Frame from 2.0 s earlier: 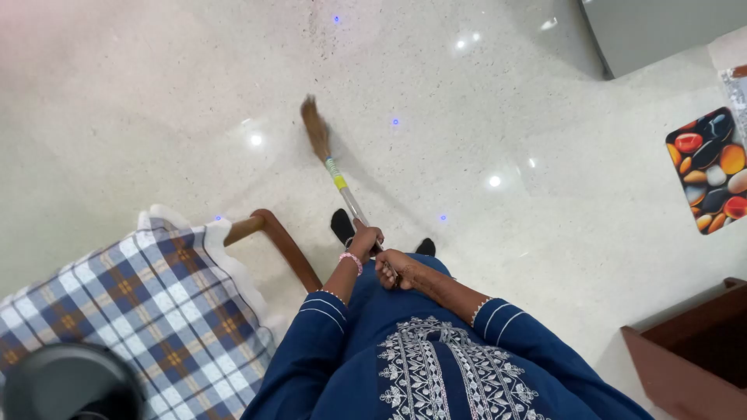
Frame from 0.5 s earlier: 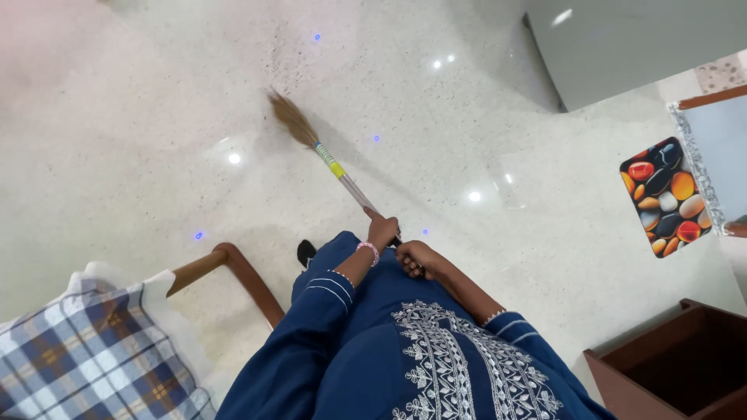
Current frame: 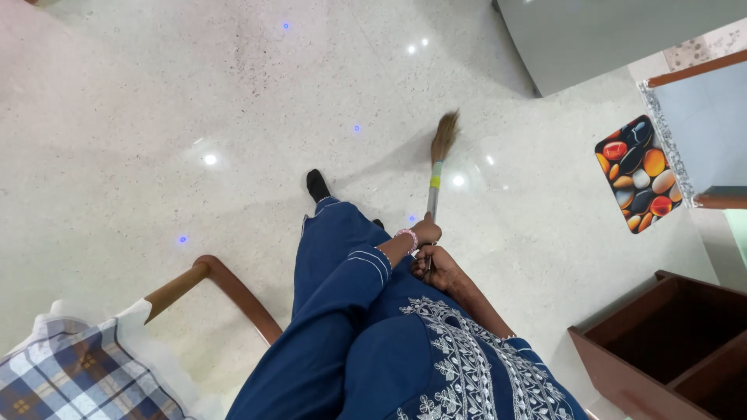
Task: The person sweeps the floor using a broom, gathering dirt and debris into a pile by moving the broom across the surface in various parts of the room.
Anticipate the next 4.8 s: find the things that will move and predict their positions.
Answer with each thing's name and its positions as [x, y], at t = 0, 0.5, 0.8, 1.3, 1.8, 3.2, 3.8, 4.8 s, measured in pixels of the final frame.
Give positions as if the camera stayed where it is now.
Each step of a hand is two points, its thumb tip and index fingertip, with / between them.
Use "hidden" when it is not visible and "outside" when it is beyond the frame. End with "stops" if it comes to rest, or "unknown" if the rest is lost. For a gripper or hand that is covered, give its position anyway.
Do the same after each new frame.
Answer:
grass broom with metal handle: [435, 183] [342, 123] [257, 124] [297, 39] [334, 43] outside [161, 13] [229, 21]
left hand: [437, 230]/[424, 208] [372, 188]/[348, 173] [322, 168]/[295, 168] [357, 124]/[328, 110] [358, 116]/[344, 104] [381, 25]/[356, 27] [255, 35]/[230, 57] [318, 37]/[291, 62]
right hand: [418, 253]/[425, 255] [365, 215]/[368, 215] [331, 191]/[336, 187] [352, 143]/[353, 143] [345, 136]/[346, 136] [369, 23]/[373, 19] [264, 31]/[272, 26] [326, 26]/[333, 23]

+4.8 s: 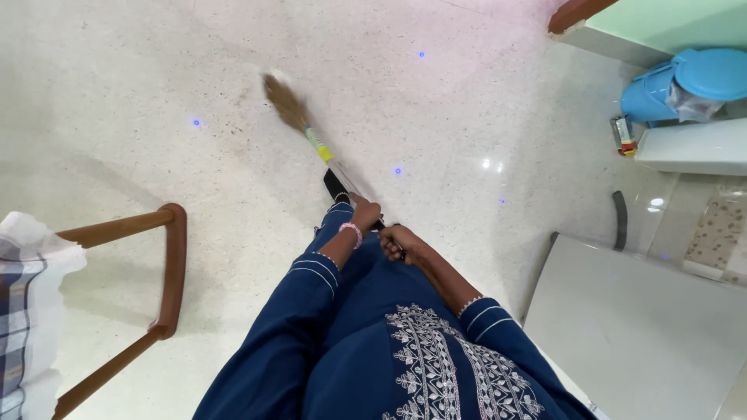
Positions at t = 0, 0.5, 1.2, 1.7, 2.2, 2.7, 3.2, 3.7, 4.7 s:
grass broom with metal handle: [326, 154] [436, 103] [436, 41] outside outside outside outside outside outside
left hand: [380, 211]/[349, 200] [429, 175]/[415, 153] [468, 116]/[440, 105] [453, 46]/[415, 37] [392, 9]/[363, 15] outside outside outside outside
right hand: [381, 238]/[386, 242] [412, 193]/[420, 200] [471, 132]/[477, 132] [468, 54]/[478, 51] outside outside outside outside outside

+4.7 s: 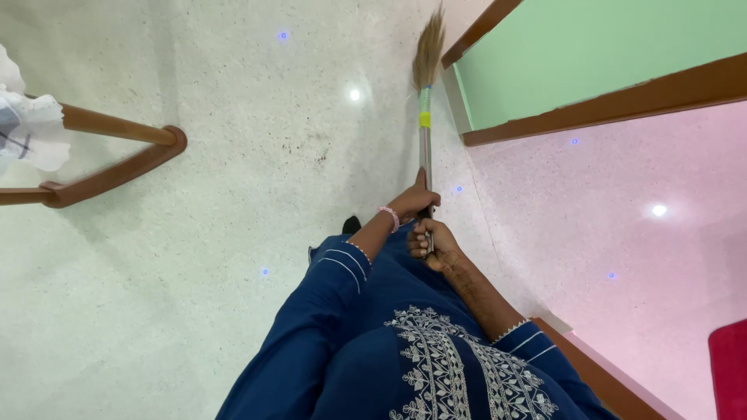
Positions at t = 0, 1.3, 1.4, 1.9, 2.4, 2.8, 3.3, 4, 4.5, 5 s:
grass broom with metal handle: [425, 120] [480, 56] [458, 47] [352, 108] [404, 257] [353, 144] [337, 139] [395, 93] [355, 134] [362, 209]
left hand: [436, 202]/[417, 169] [511, 114]/[478, 99] [494, 102]/[461, 93] [452, 130]/[452, 132] [439, 214]/[430, 239] [417, 100]/[398, 131] [417, 82]/[393, 118] [464, 18]/[448, 27] [436, 57]/[411, 100] [390, 138]/[385, 171]
right hand: [417, 229]/[424, 229] [517, 125]/[526, 121] [502, 116]/[511, 111] [483, 159]/[484, 156] [451, 219]/[457, 214] [445, 94]/[447, 89] [456, 69]/[462, 66] [496, 7]/[495, 14] [484, 43]/[472, 56] [414, 131]/[415, 129]

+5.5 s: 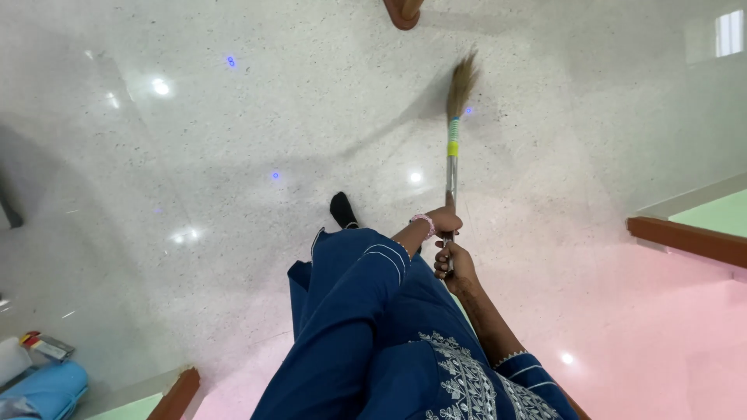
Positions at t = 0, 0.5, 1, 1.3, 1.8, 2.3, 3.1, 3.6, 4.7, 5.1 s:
grass broom with metal handle: [453, 149] [265, 219] [261, 148] [317, 59] [399, 26] [392, 5] [476, 50] [452, 85] outside outside
left hand: [456, 227]/[438, 198] [354, 236]/[318, 238] [337, 163]/[321, 167] [379, 126]/[347, 116] [444, 121]/[409, 99] [425, 100]/[397, 77] [454, 158]/[441, 161] [457, 173]/[454, 178] [509, 32]/[510, 11] [519, 48]/[526, 28]
right hand: [442, 252]/[435, 246] [371, 256]/[368, 261] [347, 179]/[346, 182] [387, 138]/[383, 140] [449, 146]/[437, 152] [433, 99]/[420, 106] [446, 158]/[432, 161] [456, 181]/[449, 186] [511, 11]/[510, 16] [527, 4]/[517, 30]

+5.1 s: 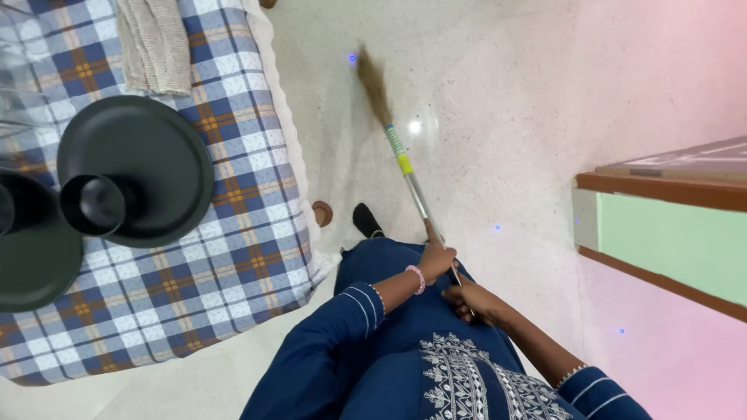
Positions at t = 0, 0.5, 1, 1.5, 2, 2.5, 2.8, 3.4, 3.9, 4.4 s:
grass broom with metal handle: [405, 165] [425, 201] [453, 187] [481, 230] [412, 148] [335, 131] [362, 62] [301, 139] [340, 21] [380, 117]
left hand: [451, 250]/[421, 222] [479, 257]/[448, 239] [507, 263]/[472, 238] [524, 287]/[503, 270] [469, 224]/[433, 203] [398, 176]/[365, 162] [404, 147]/[377, 125] [371, 163]/[337, 166] [382, 99]/[353, 80] [440, 194]/[404, 170]
right hand: [445, 290]/[448, 272] [486, 288]/[495, 293] [518, 306]/[524, 297] [537, 322]/[546, 327] [483, 269]/[478, 260] [404, 197]/[415, 194] [401, 178]/[405, 168] [385, 176]/[395, 171] [382, 122]/[384, 120] [448, 225]/[443, 219]

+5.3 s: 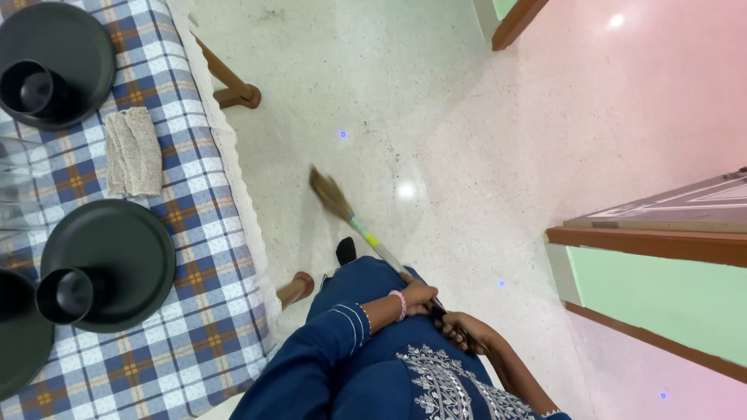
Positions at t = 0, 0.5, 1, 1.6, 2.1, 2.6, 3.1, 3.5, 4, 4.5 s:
grass broom with metal handle: [372, 239] [391, 177] [427, 107] [407, 254] [369, 119] [422, 127] [400, 220] [401, 129] [464, 171] [430, 139]
left hand: [438, 291]/[432, 288] [430, 236]/[414, 219] [404, 188]/[397, 156] [366, 291]/[370, 276] [344, 174]/[345, 158] [387, 206]/[388, 174] [366, 254]/[369, 253] [366, 175]/[374, 162] [398, 219]/[415, 196] [382, 185]/[390, 166]
right hand: [442, 320]/[440, 323] [427, 261]/[428, 264] [387, 198]/[386, 195] [357, 251]/[355, 255] [322, 159]/[329, 166] [359, 206]/[360, 205] [353, 219]/[351, 223] [339, 161]/[343, 166] [367, 205]/[372, 206] [359, 166]/[366, 170]

